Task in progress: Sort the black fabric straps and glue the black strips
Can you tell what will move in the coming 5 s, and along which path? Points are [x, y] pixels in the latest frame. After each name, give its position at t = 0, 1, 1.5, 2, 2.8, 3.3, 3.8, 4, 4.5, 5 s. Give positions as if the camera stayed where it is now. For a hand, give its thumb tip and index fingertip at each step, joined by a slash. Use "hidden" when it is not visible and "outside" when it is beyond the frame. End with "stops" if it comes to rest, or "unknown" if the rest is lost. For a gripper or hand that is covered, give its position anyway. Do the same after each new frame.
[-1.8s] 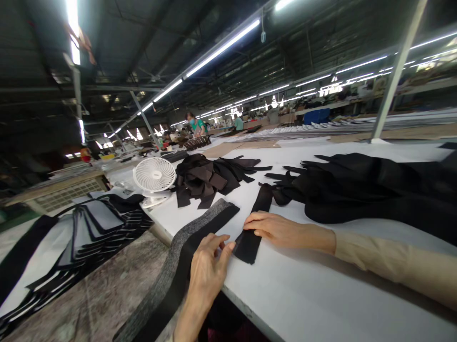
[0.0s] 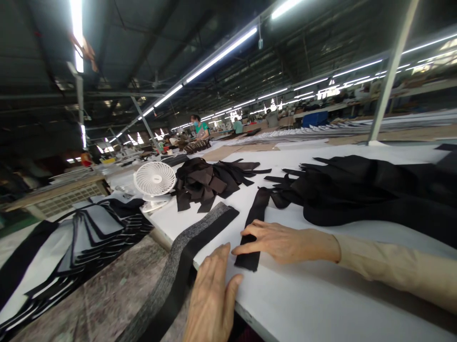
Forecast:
black fabric strip: [258, 211] [295, 264] [313, 253] [317, 227] [316, 226] [314, 227] [316, 231] [322, 208] [328, 217] hidden
black fabric strip with grey edge: [180, 260] [180, 260] [180, 260] [180, 260] [180, 260] [180, 260] [180, 260] [180, 260] [167, 255] [165, 256]
left hand: [234, 278]/[229, 245] [215, 232]/[216, 229] [212, 230]/[213, 228] [212, 229]/[213, 227] [231, 211]/[231, 209] [254, 191]/[258, 194] [247, 177]/[252, 179] [221, 202]/[222, 200] [212, 214]/[217, 217] [216, 211]/[218, 214]
right hand: [266, 243]/[234, 252] [255, 240]/[239, 237] [256, 233]/[256, 221] [279, 189]/[284, 189] [278, 206]/[265, 202] [284, 209]/[262, 207] [266, 220]/[254, 219] [291, 195]/[280, 195] [271, 199]/[261, 198] [228, 217]/[219, 218]

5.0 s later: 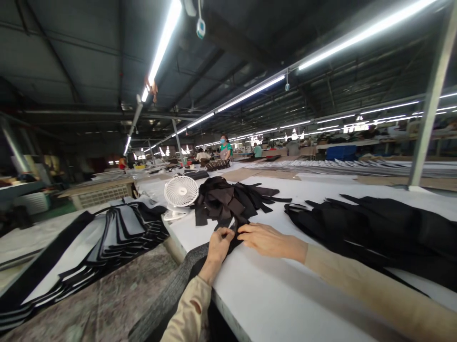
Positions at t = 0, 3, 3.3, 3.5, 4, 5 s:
black fabric strip with grey edge: [191, 266] [227, 298] [244, 306] [259, 298] [261, 286] [245, 279]
left hand: [234, 232]/[236, 236] [202, 257]/[208, 254] [263, 256]/[260, 250] [273, 257]/[280, 256] [274, 259]/[284, 257] [284, 251]/[291, 254]
right hand: [246, 241]/[237, 241] [276, 255]/[265, 244] [280, 259]/[267, 247] [293, 253]/[283, 248] [297, 245]/[288, 246] [308, 249]/[292, 251]

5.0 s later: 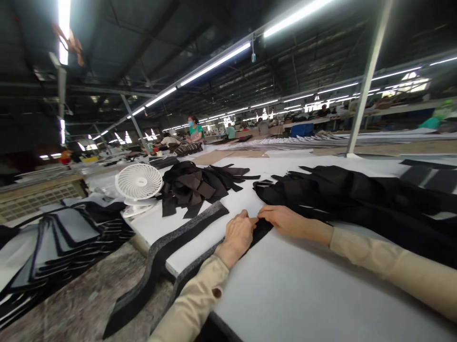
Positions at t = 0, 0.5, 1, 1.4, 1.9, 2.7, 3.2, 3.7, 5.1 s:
black fabric strip with grey edge: [200, 268] [205, 281] [217, 274] [214, 279] [228, 258] [231, 254] [227, 247] [232, 238] [244, 210]
left hand: [249, 226]/[256, 227] [221, 243]/[235, 243] [234, 231]/[243, 234] [220, 245]/[233, 247] [230, 233]/[238, 237] [213, 255]/[222, 256] [214, 246]/[221, 242] [205, 255]/[218, 251] [207, 255]/[211, 259]
right hand: [270, 219]/[258, 224] [271, 225]/[246, 229] [268, 221]/[248, 220] [269, 225]/[244, 229] [261, 226]/[240, 225] [257, 229]/[233, 236] [255, 231]/[232, 229] unknown

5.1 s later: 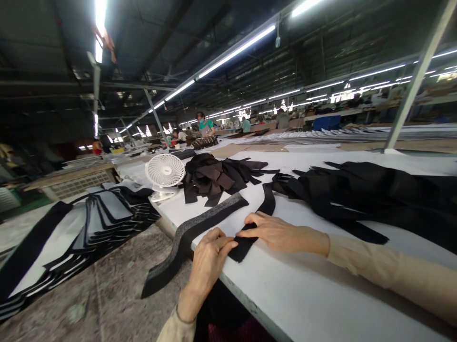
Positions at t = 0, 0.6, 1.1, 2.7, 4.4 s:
left hand: [232, 240]/[236, 244] [225, 248]/[229, 253] [263, 303]/[255, 262] [155, 201]/[159, 206] [161, 234]/[162, 239]
right hand: [263, 231]/[238, 237] [264, 232]/[233, 241] [251, 222]/[242, 224] [235, 212]/[231, 211] [238, 209]/[229, 206]

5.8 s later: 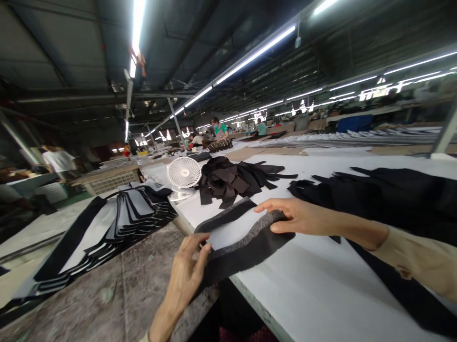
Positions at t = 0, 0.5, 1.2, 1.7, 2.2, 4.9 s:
black fabric strip with grey edge: [225, 261] [229, 255] [229, 253] [227, 255] [225, 258] [249, 253]
left hand: [208, 245]/[210, 238] [277, 229]/[283, 231] [275, 228]/[283, 231] [277, 227]/[287, 228] [255, 235]/[264, 232] [239, 243]/[249, 244]
right hand: [272, 229]/[255, 214] [302, 222]/[291, 219] [297, 221]/[294, 225] [303, 217]/[292, 220] [299, 228]/[283, 229] [273, 224]/[251, 222]

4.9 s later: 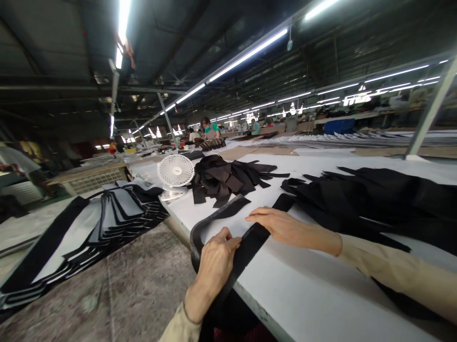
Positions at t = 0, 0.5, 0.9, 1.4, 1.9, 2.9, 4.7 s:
black fabric strip with grey edge: [244, 251] [252, 246] [252, 241] [260, 223] [267, 210] [272, 198] [268, 198]
left hand: [235, 241]/[244, 242] [241, 238]/[248, 240] [234, 246]/[241, 242] [235, 247]/[243, 247] [239, 245]/[243, 244] [234, 256]/[241, 257] [213, 251]/[210, 237]
right hand: [268, 222]/[246, 220] [276, 232]/[249, 237] [277, 216]/[256, 219] [273, 232]/[247, 236] [271, 215]/[257, 214] [272, 233]/[247, 238] [275, 244]/[240, 263]

